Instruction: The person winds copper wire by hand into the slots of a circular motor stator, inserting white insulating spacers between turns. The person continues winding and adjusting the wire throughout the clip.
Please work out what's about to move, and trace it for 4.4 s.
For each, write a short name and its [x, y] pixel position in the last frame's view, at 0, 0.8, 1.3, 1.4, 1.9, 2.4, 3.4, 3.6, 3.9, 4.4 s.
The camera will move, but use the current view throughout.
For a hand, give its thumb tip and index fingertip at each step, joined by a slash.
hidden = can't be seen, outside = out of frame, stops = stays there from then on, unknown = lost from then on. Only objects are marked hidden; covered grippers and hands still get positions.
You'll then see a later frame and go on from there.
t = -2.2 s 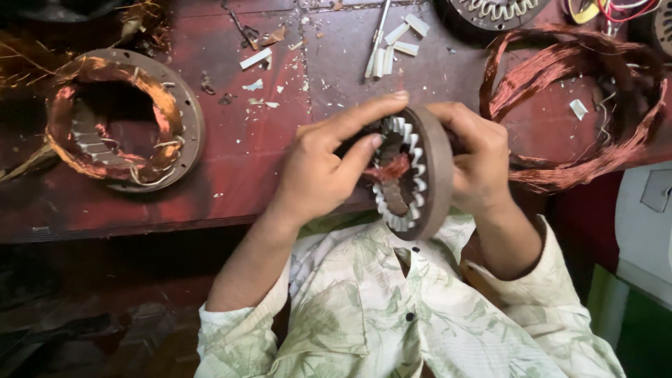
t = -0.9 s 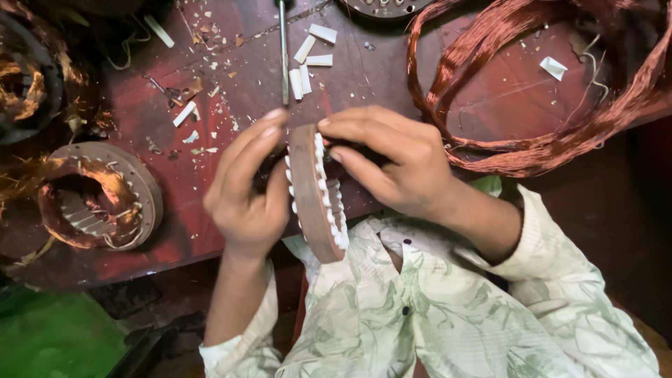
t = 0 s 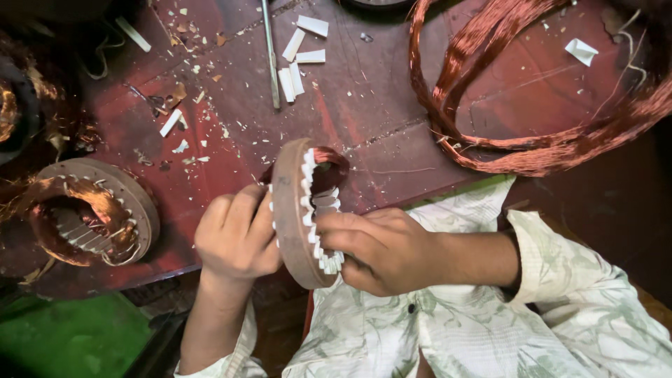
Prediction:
metal stator ring with white slot liners: [306, 213] [305, 207] [305, 205] [308, 202] [302, 204] [303, 201] [306, 198] [321, 200] [326, 193] [341, 182]
small copper wire coil: [323, 171] [322, 167] [325, 170] [327, 166] [322, 169] [323, 164] [317, 164] [305, 167] [282, 172] [295, 170]
left hand: [291, 205]/[281, 191] [284, 197]/[275, 191] [307, 202]/[290, 186] [309, 198]/[293, 184] [268, 196]/[265, 187] [299, 192]/[282, 174] [267, 178]/[259, 162] [277, 178]/[268, 161] [272, 190]/[260, 158] [289, 180]/[269, 160]
right hand: [346, 256]/[329, 235] [338, 281]/[329, 230] [331, 284]/[330, 231] [329, 288]/[332, 228] [332, 277]/[331, 229] [324, 285]/[332, 227] [361, 214]/[345, 188] [337, 194]/[329, 168] [344, 176]/[337, 162] [330, 184]/[310, 150]

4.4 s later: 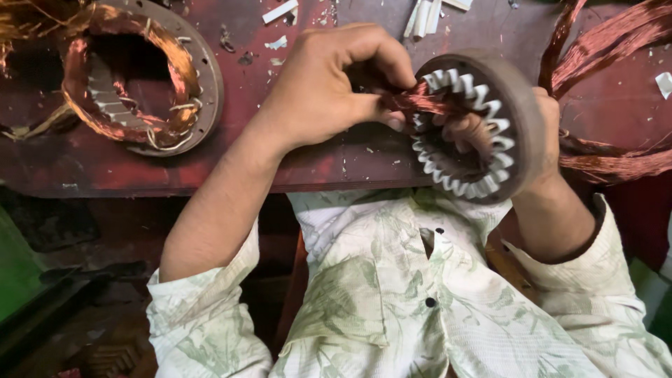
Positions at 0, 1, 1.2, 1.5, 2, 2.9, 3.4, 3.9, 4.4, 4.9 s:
metal stator ring with white slot liners: [475, 126] [456, 163] [445, 156] [431, 159] [428, 152] [448, 140] [414, 152] [423, 152] [423, 149] [427, 147]
small copper wire coil: [422, 103] [413, 127] [404, 125] [394, 123] [456, 111] [421, 107] [443, 112] [442, 111] [440, 108] [450, 109]
left hand: [397, 115]/[400, 83] [373, 119]/[370, 110] [369, 122]/[377, 114] [351, 108]/[399, 75] [411, 104]/[483, 60] [406, 135]/[425, 114] [393, 146]/[400, 83] [391, 143]/[384, 79] [385, 142]/[397, 135] [400, 138]/[407, 128]
right hand: [466, 123]/[453, 87] [465, 153]/[460, 131] [463, 148]/[453, 127] [461, 154]/[448, 133] [452, 176]/[440, 140] [449, 154]/[466, 129] [433, 156]/[453, 130] [440, 152]/[454, 129] [462, 156]/[458, 125] [462, 145]/[474, 119]

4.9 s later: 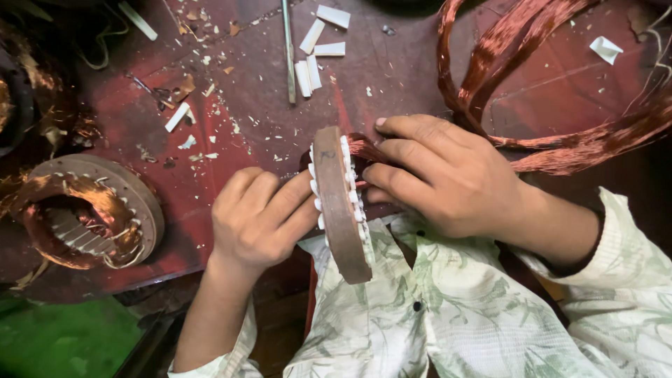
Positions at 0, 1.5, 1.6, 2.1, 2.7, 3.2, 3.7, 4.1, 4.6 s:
metal stator ring with white slot liners: [340, 204] [302, 194] [307, 196] [327, 197] [324, 198] [324, 198] [327, 197] [321, 196] [322, 201]
small copper wire coil: [353, 155] [343, 156] [346, 159] [355, 156] [348, 157] [348, 155] [349, 155] [339, 151] [339, 159]
left hand: [316, 199]/[317, 188] [325, 190]/[317, 169] [324, 191]/[314, 164] [331, 210]/[336, 180] [326, 207]/[328, 183] [334, 202]/[330, 180] [329, 202]/[322, 180] [336, 193]/[323, 177] [321, 203]/[316, 184]
right hand: [375, 190]/[375, 163] [421, 190]/[429, 186] [439, 191]/[450, 184] [402, 217]/[396, 197] [446, 210]/[433, 189] [554, 16]/outside [598, 122]/[621, 85] [459, 235]/[457, 211] [390, 229]/[357, 211]

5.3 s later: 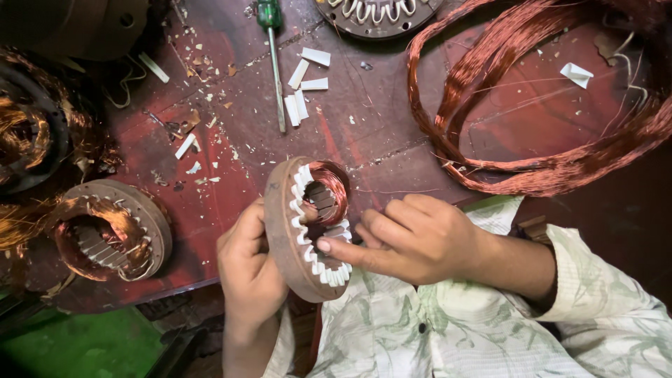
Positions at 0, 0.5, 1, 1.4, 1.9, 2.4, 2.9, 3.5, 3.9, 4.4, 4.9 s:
small copper wire coil: [326, 193] [313, 186] [317, 183] [323, 184] [328, 182] [321, 188] [316, 187] [319, 190] stops
left hand: [293, 234]/[297, 213] [292, 235]/[285, 209] [321, 232]/[292, 210] [310, 237]/[296, 211] [304, 237]/[286, 207] [308, 247]/[287, 251] [343, 259]/[299, 237] [292, 260]/[296, 237] [305, 232]/[300, 219] [309, 232]/[303, 213] [306, 229]/[300, 208]
right hand: [368, 226]/[320, 240] [362, 210]/[329, 207] [371, 234]/[334, 199] [370, 234]/[337, 200] [368, 239]/[335, 201] [363, 240]/[332, 204] [354, 220]/[345, 199] [343, 220]/[340, 200] [343, 228]/[342, 216] [344, 228]/[344, 208] [350, 215]/[353, 207]

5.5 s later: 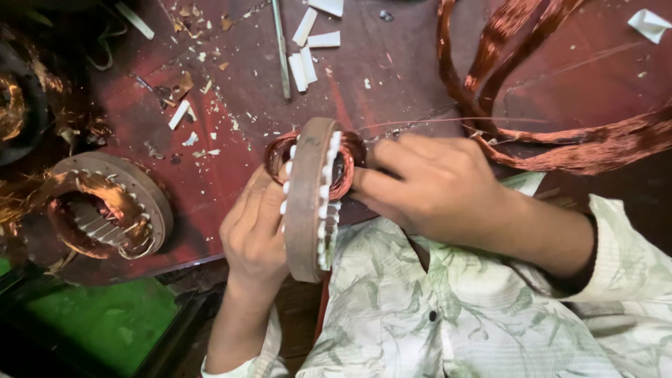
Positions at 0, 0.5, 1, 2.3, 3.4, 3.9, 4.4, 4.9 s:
metal stator ring with white slot liners: [312, 200] [311, 191] [318, 199] [309, 189] [307, 179] [310, 184] [304, 192] [318, 198]
small copper wire coil: [329, 163] [330, 156] [328, 164] [324, 158] [320, 150] [328, 150] [329, 151] [331, 156]
left hand: [304, 192]/[295, 183] [318, 201]/[301, 182] [315, 207]/[301, 191] [334, 205]/[301, 187] [350, 212]/[302, 177] [313, 198]/[305, 182] [343, 207]/[303, 187] [326, 203]/[297, 189]
right hand: [365, 193]/[359, 177] [359, 183]/[375, 181] [360, 197]/[359, 176] [352, 193]/[352, 181] [370, 192]/[351, 185] [332, 211]/[325, 185] [345, 202]/[333, 181] [362, 196]/[355, 180]

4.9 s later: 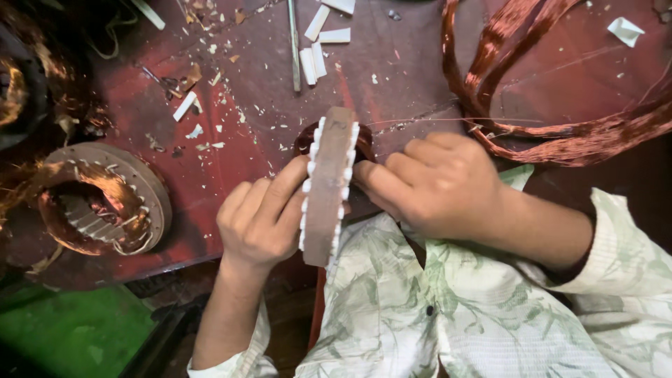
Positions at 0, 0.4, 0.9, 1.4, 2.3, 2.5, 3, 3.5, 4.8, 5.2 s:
metal stator ring with white slot liners: [329, 186] [316, 178] [326, 185] [321, 188] [308, 192] [309, 183] [309, 192] [306, 180] [303, 174] [307, 168]
left hand: [335, 191]/[308, 177] [343, 197]/[310, 173] [341, 196]/[322, 177] [353, 197]/[323, 170] [306, 188]/[294, 172] [302, 183]/[285, 173] [316, 203]/[304, 188] [300, 193]/[293, 177] [331, 185]/[292, 167] [346, 207]/[298, 176]
right hand: [372, 184]/[366, 168] [355, 194]/[350, 167] [359, 186]/[365, 172] [366, 184]/[355, 162] [357, 184]/[344, 170] [351, 189]/[349, 171] [345, 190]/[360, 175] [366, 186]/[350, 171] [359, 195]/[335, 175] [358, 193]/[336, 175]

